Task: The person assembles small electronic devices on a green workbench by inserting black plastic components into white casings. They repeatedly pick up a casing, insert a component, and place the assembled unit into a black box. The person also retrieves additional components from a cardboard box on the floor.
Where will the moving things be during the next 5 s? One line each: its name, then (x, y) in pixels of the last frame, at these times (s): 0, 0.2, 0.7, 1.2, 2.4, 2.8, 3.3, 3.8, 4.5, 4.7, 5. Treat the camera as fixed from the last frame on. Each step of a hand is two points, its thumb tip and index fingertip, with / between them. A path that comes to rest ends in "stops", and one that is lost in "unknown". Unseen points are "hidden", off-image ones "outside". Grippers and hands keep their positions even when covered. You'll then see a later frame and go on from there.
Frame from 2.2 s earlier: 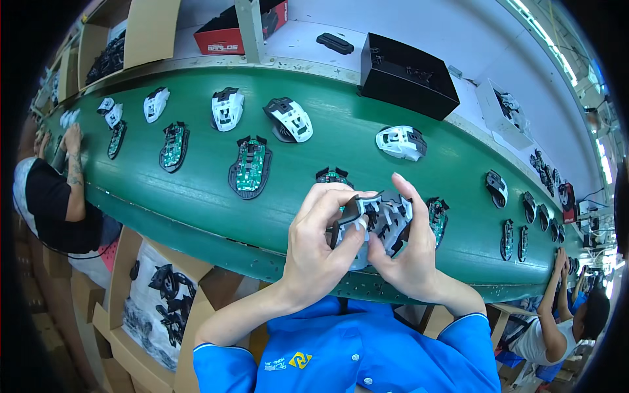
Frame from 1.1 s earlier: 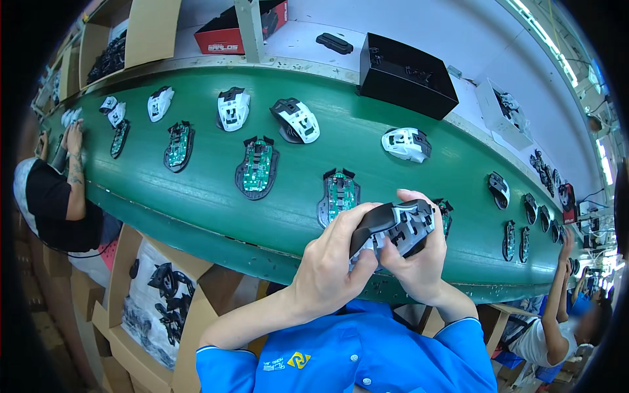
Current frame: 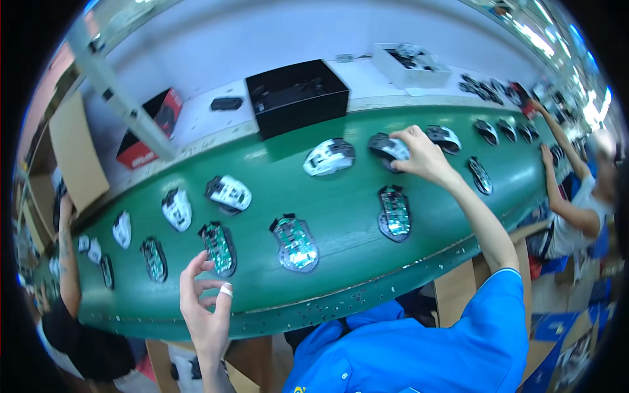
white and black mouse shell: (329, 157) (329, 157) (300, 152) (285, 172) (261, 177) (266, 178) (300, 180) (303, 178) (193, 291) (198, 282) (202, 273)
black plastic side panel: hidden hidden hidden hidden hidden hidden hidden (489, 294) (266, 260) (287, 272) (287, 272)
black plastic side panel: hidden hidden hidden hidden hidden hidden hidden (490, 292) (246, 248) (241, 245) (236, 240)
black plastic side panel: hidden hidden hidden hidden hidden hidden hidden (492, 290) (231, 276) (223, 284) (223, 284)
left hand: (226, 290)/(203, 254) (265, 238)/(258, 199) (281, 162)/(287, 133) (254, 177)/(283, 152) (256, 176)/(241, 161) (258, 180)/(245, 161) (297, 206)/(280, 161) (308, 196)/(285, 188) (190, 300)/(193, 278) (181, 283)/(192, 264) (217, 280)/(177, 268)
right hand: (400, 163)/(395, 135) (493, 246)/(485, 233) (457, 351)/(466, 346) (433, 321)/(435, 321) (475, 259)/(478, 255) (473, 266)/(478, 262) (428, 275)/(432, 268) (483, 295)/(486, 295) (249, 263)/(259, 244) (255, 249)/(255, 218) (267, 216)/(252, 201)

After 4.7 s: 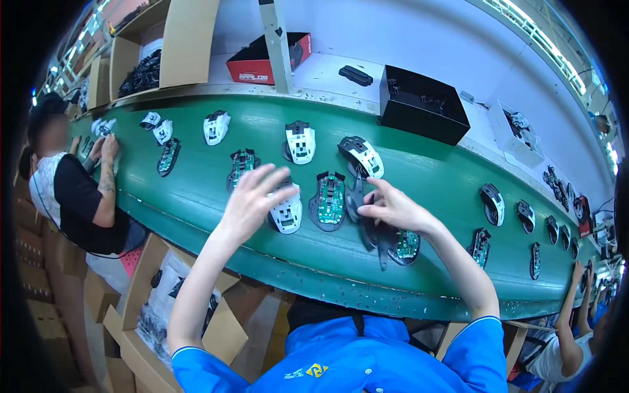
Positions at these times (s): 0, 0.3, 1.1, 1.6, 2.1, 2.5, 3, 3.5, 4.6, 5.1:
white and black mouse shell: (284, 206) (287, 201) (309, 194) (364, 240) (361, 246) (357, 246) (352, 248) (344, 248) (354, 259) (342, 240)
black plastic side panel: (381, 246) (381, 246) (389, 233) (375, 273) (369, 276) (363, 277) (359, 278) (358, 272) (366, 285) (355, 263)
left hand: (263, 197)/(291, 187) (300, 216)/(263, 182) (298, 203)/(311, 181) (363, 292)/(352, 211) (357, 294)/(351, 211) (353, 296)/(342, 216) (347, 296)/(339, 216) (338, 294)/(326, 220) (340, 310)/(332, 226) (329, 284)/(321, 215)
right hand: (361, 210)/(368, 185) (389, 190)/(385, 169) (403, 238)/(391, 215) (391, 273)/(385, 257) (385, 277)/(378, 263) (379, 285)/(369, 263) (384, 288)/(358, 267) (380, 270)/(372, 248) (384, 293)/(346, 197) (375, 252)/(349, 195)

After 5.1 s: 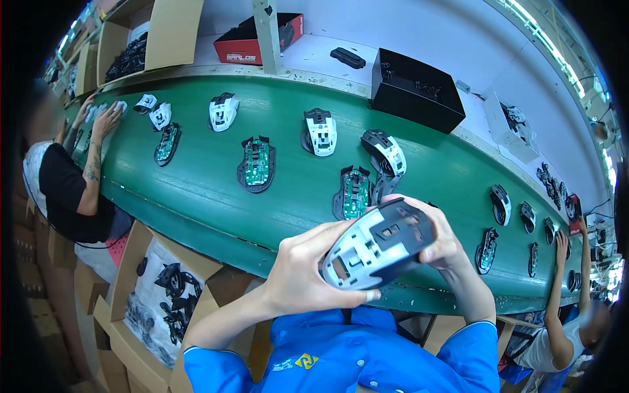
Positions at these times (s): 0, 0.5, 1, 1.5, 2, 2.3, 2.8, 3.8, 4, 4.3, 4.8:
white and black mouse shell: (377, 246) (370, 250) (317, 212) (278, 184) (291, 159) (323, 203) (331, 240) (323, 226) (317, 223) (314, 211) (323, 215)
black plastic side panel: (395, 270) (389, 277) (314, 244) hidden hidden hidden hidden hidden hidden hidden hidden
small black button insert: hidden hidden hidden hidden (406, 72) (336, 218) (345, 241) (338, 227) (333, 220) (332, 204) (337, 218)
left hand: (368, 293)/(358, 221) (363, 289)/(357, 222) (295, 235)/(315, 203) (240, 195)/(286, 195) (259, 168)/(311, 182) (310, 195)/(347, 216) (329, 257)/(349, 229) (329, 228)/(336, 205) (325, 216)/(326, 199) (323, 206)/(321, 193) (320, 235)/(319, 188)
right hand: (418, 261)/(381, 197) (393, 289)/(373, 209) (436, 215)/(418, 177) (420, 100)/(415, 93) (417, 80)/(417, 80) (376, 230)/(368, 213) (387, 257)/(373, 241) (347, 235)/(346, 186) (343, 239)/(354, 162) (335, 233)/(365, 160) (339, 226)/(369, 163)

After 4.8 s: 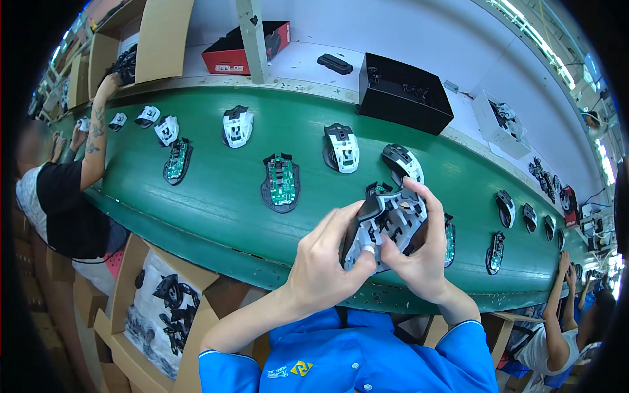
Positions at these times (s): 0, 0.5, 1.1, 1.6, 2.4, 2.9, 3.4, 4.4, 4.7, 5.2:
white and black mouse shell: (384, 229) (386, 235) (383, 229) (379, 226) (476, 175) stops
white and black mouse shell: (403, 165) (403, 165) (403, 165) (403, 165) (402, 169) (402, 150) (362, 173) (371, 235) (370, 241) (374, 249)
black plastic side panel: (405, 200) (405, 200) (405, 200) (405, 200) (405, 200) (415, 204) (437, 186) (384, 262) (386, 267) (386, 278)
left hand: (364, 249)/(362, 203) (363, 247)/(363, 206) (360, 241)/(360, 201) (355, 238)/(356, 198) (422, 185)/(411, 165) (399, 166)/(391, 138) (380, 194)/(353, 161) (368, 289)/(355, 201) (365, 294)/(351, 215) (368, 300)/(355, 223)
right hand: (380, 238)/(409, 178) (378, 243)/(399, 194) (370, 238)/(398, 192) (365, 235)/(391, 194) (428, 222)/(430, 196) (409, 230)/(412, 210) (449, 199)/(449, 190) (388, 269)/(393, 247) (404, 264)/(409, 237) (402, 274)/(409, 204)

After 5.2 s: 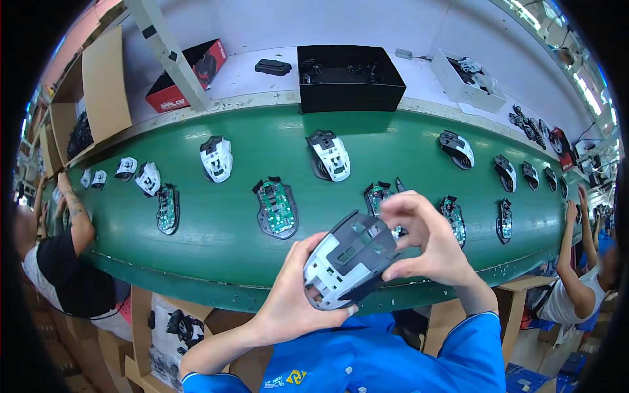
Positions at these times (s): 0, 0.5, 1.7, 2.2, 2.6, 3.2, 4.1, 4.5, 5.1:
white and black mouse shell: (349, 261) (353, 269) (318, 265) (230, 223) (223, 216) (240, 215) (270, 266) (271, 279) (265, 273)
black plastic side panel: (366, 288) (379, 292) (341, 288) (231, 249) (226, 245) hidden hidden hidden hidden
small black button insert: hidden hidden hidden hidden (347, 71) (293, 124) (279, 272) (273, 277) (263, 263)
left hand: (354, 310)/(328, 236) (355, 317)/(328, 242) (322, 299)/(313, 239) (194, 237)/(246, 229) (202, 235)/(243, 227) (219, 211)/(268, 210) (250, 242)/(303, 255) (265, 267)/(302, 263) (272, 265)/(284, 249)
right hand: (382, 280)/(376, 207) (400, 299)/(350, 213) (345, 300)/(325, 224) (363, 70)/(356, 67) (353, 77)/(348, 73) (289, 125)/(293, 131) (295, 284)/(281, 263) (303, 280)/(286, 271) (292, 279)/(274, 265)

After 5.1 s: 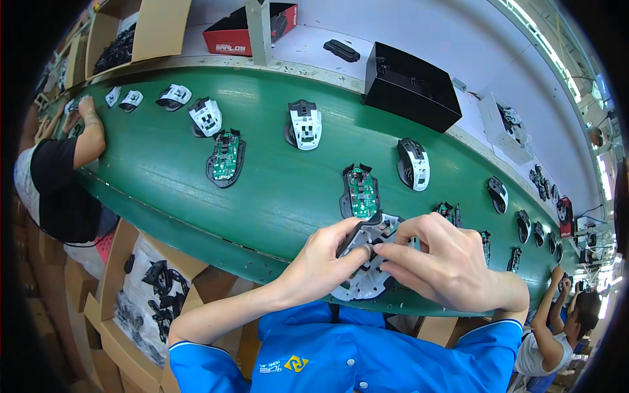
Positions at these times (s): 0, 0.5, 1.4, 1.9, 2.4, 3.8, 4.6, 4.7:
white and black mouse shell: (369, 257) (370, 253) (373, 239) (377, 241) (371, 241) (468, 171) (476, 179) (476, 179)
white and black mouse shell: (413, 164) (413, 164) (413, 164) (413, 164) (413, 164) (413, 164) (419, 157) (427, 149)
black plastic side panel: (457, 214) (457, 214) (457, 214) (457, 214) (457, 214) (457, 214) (475, 234) (490, 232)
small black button insert: (374, 248) (371, 242) (374, 233) (373, 244) (367, 246) hidden hidden hidden
left hand: (366, 251)/(374, 237) (362, 246)/(364, 224) (359, 245)/(361, 207) (353, 256)/(356, 208) (346, 255)/(351, 213) (393, 191)/(394, 150) (415, 175)/(410, 144) (425, 167)/(419, 137)
right hand: (398, 267)/(391, 251) (399, 249)/(404, 200) (367, 245)/(405, 183) (366, 251)/(393, 201) (356, 250)/(385, 210) (468, 184)/(474, 166) (466, 253)/(471, 238) (480, 245)/(486, 235)

